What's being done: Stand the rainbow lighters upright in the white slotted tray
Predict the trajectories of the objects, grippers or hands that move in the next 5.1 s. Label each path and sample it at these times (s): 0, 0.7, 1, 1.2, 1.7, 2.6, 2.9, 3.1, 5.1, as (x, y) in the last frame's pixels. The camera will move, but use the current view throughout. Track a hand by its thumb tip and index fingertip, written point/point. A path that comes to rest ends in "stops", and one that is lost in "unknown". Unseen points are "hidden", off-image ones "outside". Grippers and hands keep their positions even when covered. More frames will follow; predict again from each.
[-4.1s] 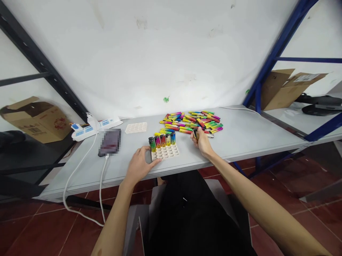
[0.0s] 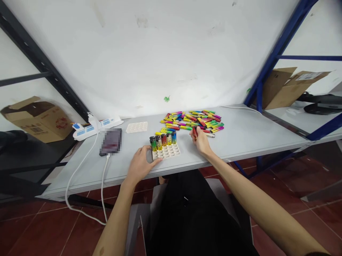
red-yellow rainbow lighter: (194, 133) (164, 140) stops
right hand: (196, 126)/(188, 136) (166, 143)/(167, 139) (165, 144)/(169, 143) (164, 139)/(174, 144) (207, 127)/(207, 127) (197, 127)/(196, 130) (199, 130)/(197, 133) (198, 135)/(195, 134) (195, 128)/(189, 136)

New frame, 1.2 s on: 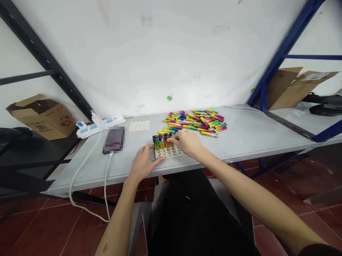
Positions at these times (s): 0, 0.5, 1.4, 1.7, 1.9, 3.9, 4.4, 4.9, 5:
pink-green rainbow lighter: hidden hidden (199, 131) (198, 133) (196, 135) (196, 132) (173, 138) stops
right hand: (167, 138)/(177, 143) (209, 126)/(209, 127) (200, 127)/(199, 130) (201, 129)/(199, 132) (201, 135)/(197, 133) (198, 127)/(192, 136) (175, 138)/(176, 135) (173, 139)/(176, 143) (174, 142)/(176, 146)

